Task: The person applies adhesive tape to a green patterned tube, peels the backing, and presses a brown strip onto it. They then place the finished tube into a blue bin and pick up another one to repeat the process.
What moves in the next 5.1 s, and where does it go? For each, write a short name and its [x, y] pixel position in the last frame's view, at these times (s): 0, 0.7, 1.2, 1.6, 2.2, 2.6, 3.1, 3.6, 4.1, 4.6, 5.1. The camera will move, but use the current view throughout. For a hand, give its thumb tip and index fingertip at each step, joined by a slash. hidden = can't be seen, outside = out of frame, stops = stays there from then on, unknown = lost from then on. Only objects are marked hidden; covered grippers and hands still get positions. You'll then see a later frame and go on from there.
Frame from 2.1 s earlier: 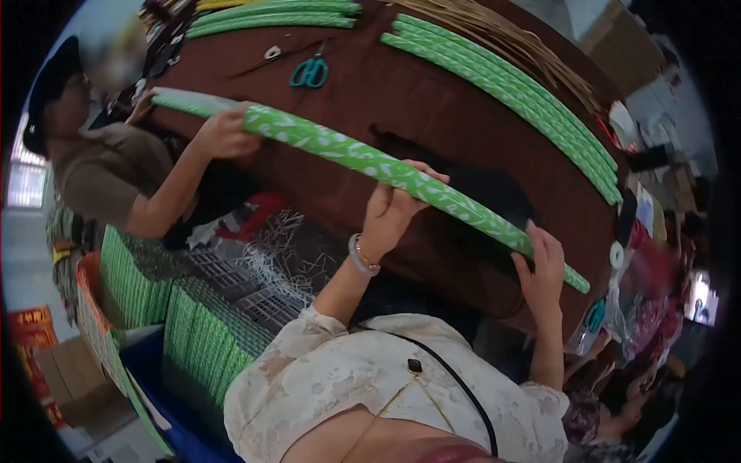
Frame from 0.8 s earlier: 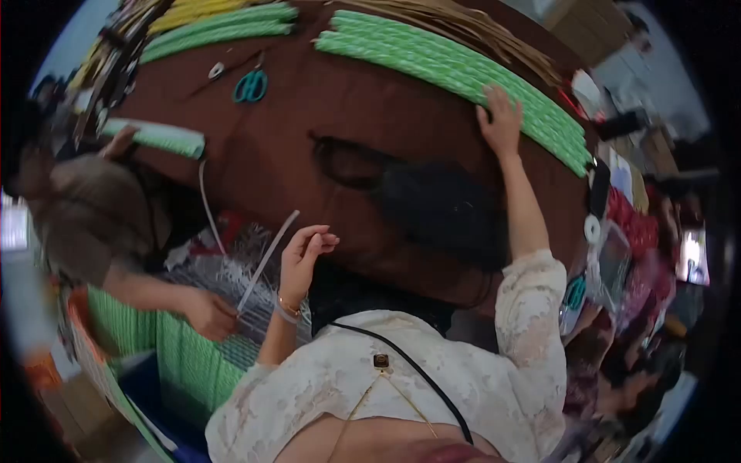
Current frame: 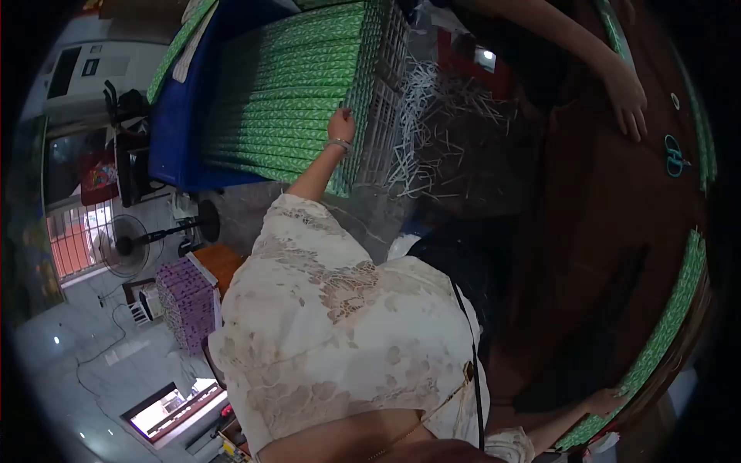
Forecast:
green patterned tube with brown strip: [656, 347] [638, 343] stops
green patterned tube with white flap: hidden [351, 17] [342, 23] outside [629, 448] [611, 374] [602, 372] [594, 373] [595, 356] [601, 349] [607, 351]
white tape roll: [514, 462] [514, 462] [514, 462] [514, 462] [514, 462] [514, 462] [514, 462] [514, 462] [518, 450] [538, 459] [619, 383]
left hand: [351, 116]/[349, 110] [352, 35]/[351, 32] [342, 33]/[342, 22] outside outside [527, 458]/outside [629, 333]/[637, 340] [629, 311]/[637, 318] [627, 303]/[635, 312] [628, 302]/[636, 311] [625, 309]/[636, 317]
right hand: [622, 390]/[630, 392] [592, 416]/[604, 412] [596, 374]/[611, 368] [592, 375]/[612, 372] [589, 409]/[608, 412] [582, 419]/[592, 424] [569, 399]/[579, 405] [565, 410]/[571, 414] [510, 446]/[513, 450] outside/[546, 455] [616, 395]/[623, 368]

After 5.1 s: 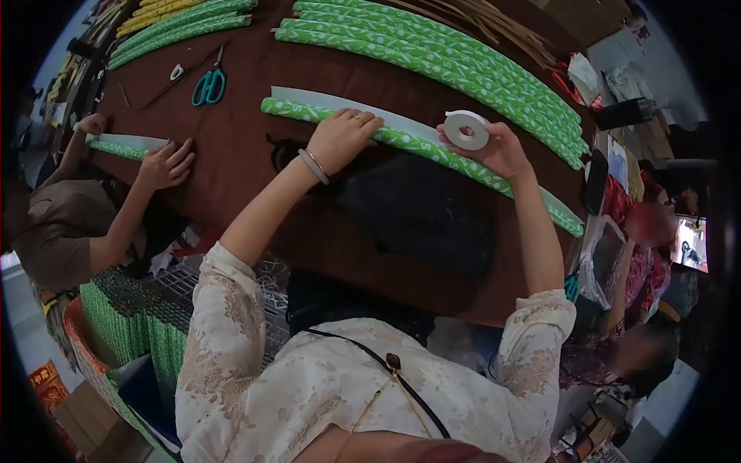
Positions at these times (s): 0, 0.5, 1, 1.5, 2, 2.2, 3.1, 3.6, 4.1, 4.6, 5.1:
green patterned tube with white flap: [433, 149] [416, 147] stops
white tape roll: [467, 130] [456, 136] [449, 138] [448, 140] [445, 136] [444, 131] [444, 131] [474, 144] [513, 163] [507, 163] [502, 160]
left hand: [370, 141]/[379, 121] [427, 119]/[425, 117] [431, 123]/[423, 120] [303, 86]/[296, 85] [285, 91]/[279, 91] [282, 91]/[276, 91] [286, 89]/[278, 91] [288, 90]/[280, 92] [286, 89]/[276, 91] stops
right hand: [489, 125]/[453, 118] [476, 140]/[454, 137] [471, 142]/[453, 146] [462, 146]/[459, 157] [465, 143]/[456, 155] [465, 141]/[454, 151] [465, 141]/[454, 151] [490, 149]/[482, 164] [509, 171]/[512, 178] [502, 169]/[515, 175] [498, 168]/[511, 171]

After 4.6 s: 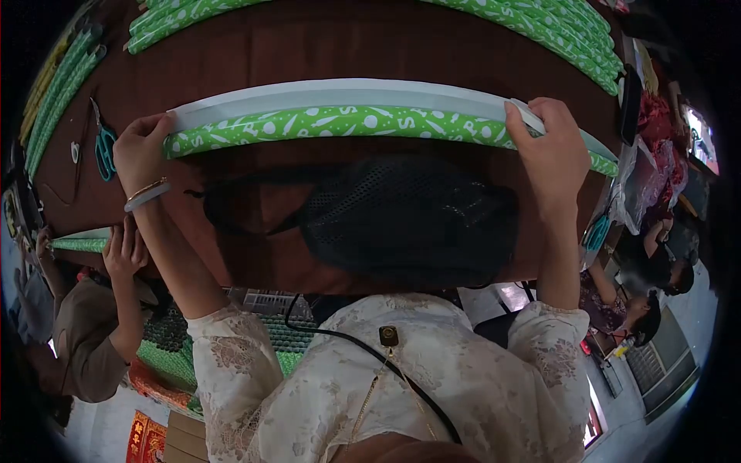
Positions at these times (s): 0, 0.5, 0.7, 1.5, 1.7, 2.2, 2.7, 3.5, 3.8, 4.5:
white tape roll: [528, 117] [518, 110] [516, 108] [497, 106] [502, 102] [499, 90] [497, 82] [494, 83] [496, 82] hidden
left hand: [165, 115]/[160, 118] [165, 116]/[159, 120] [166, 115]/[160, 120] [173, 110]/[167, 112] [178, 104]/[169, 106] [170, 104]/[133, 109] [238, 68]/[215, 56] [143, 103]/[119, 100] [294, 41]/[267, 26] [269, 73]/[236, 48]
right hand: [516, 111]/[537, 116] [509, 107]/[530, 109] [509, 105]/[529, 106] [502, 96]/[520, 96] [504, 92]/[521, 90] [498, 87]/[515, 84] stops

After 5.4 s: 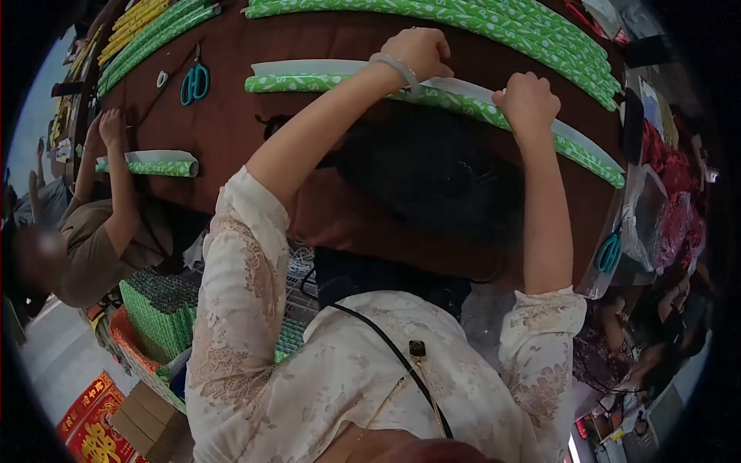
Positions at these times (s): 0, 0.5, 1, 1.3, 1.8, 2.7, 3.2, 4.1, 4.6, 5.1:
white tape roll: [504, 91] hidden hidden hidden [571, 132] [619, 181] [619, 181] [616, 181] [611, 179] [610, 176]
left hand: [445, 72]/[440, 55] [342, 63]/[326, 37] [462, 75]/[456, 63] [475, 88]/[465, 75] [469, 90]/[460, 72] [477, 108]/[542, 98] [452, 112]/[533, 127] [455, 114]/[526, 135] unknown
right hand: [507, 97]/[516, 93] [505, 96]/[517, 94] [501, 93]/[516, 89] [495, 93]/[511, 89] [547, 132]/[570, 131] [613, 180]/[619, 180] [611, 174]/[622, 177] [610, 174]/[622, 182] [606, 174]/[619, 180] [606, 175]/[617, 178]

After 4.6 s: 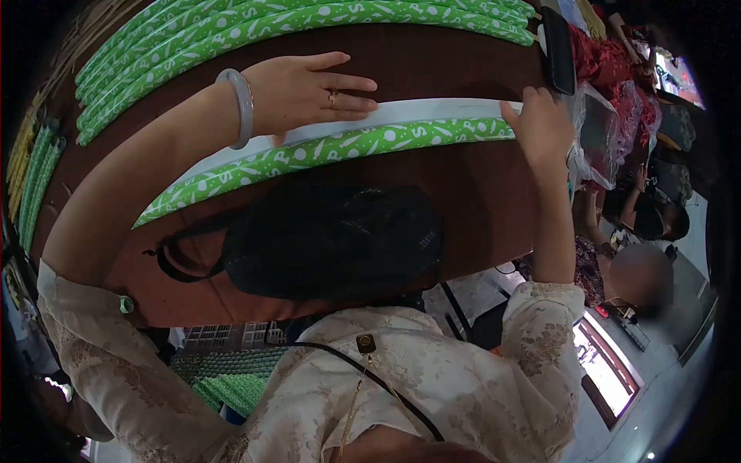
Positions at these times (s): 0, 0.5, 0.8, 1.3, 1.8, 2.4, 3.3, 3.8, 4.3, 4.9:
white tape roll: [516, 108] [513, 106] [513, 106] [524, 110] [535, 114] [563, 125] [552, 123] [558, 125] [559, 135] [556, 153]
right hand: [508, 105]/[529, 105] [508, 106]/[526, 102] [509, 107]/[526, 103] [514, 106]/[522, 103] [519, 111]/[538, 115] [550, 120]/[564, 123] [542, 117]/[560, 123] [542, 121]/[562, 119] [575, 161]/[588, 149] [562, 209]/[574, 196]

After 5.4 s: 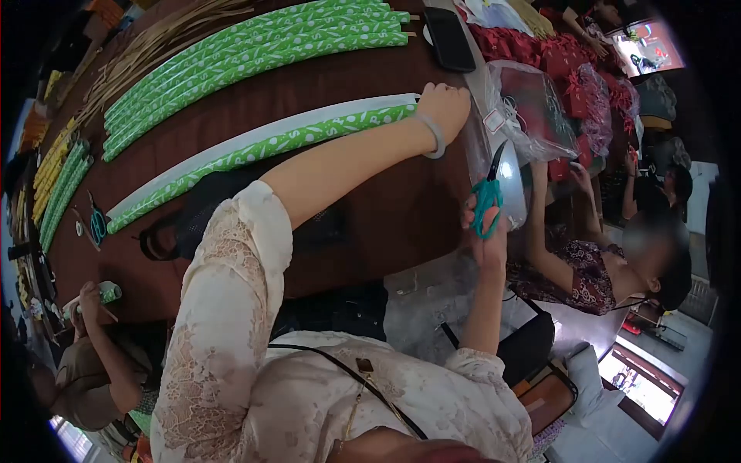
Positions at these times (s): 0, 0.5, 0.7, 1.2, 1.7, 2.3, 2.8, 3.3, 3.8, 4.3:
white tape roll: [442, 92] [431, 69] [418, 67] [416, 68] [411, 71] [409, 73] [403, 71] [441, 58] [464, 22] [481, 112]
teal-handled scissors: [489, 194] [465, 155] [460, 144] [457, 135] [452, 134] [452, 136] [452, 132] [473, 150] [469, 189] [461, 194]
left hand: [457, 112]/[458, 98] [427, 75]/[423, 59] [415, 73]/[408, 56] [412, 73]/[403, 56] [409, 74]/[399, 59] [406, 76]/[398, 61] [402, 78]/[392, 62] [438, 75]/[435, 46] [467, 57]/[472, 29] [477, 138]/[487, 130]
right hand: [494, 204]/[482, 179] [465, 170]/[469, 139] [460, 156]/[458, 129] [458, 143]/[450, 123] [454, 144]/[447, 121] [451, 146]/[444, 125] [456, 144]/[455, 116] [477, 163]/[483, 130] [473, 201]/[486, 167] [459, 205]/[480, 179]

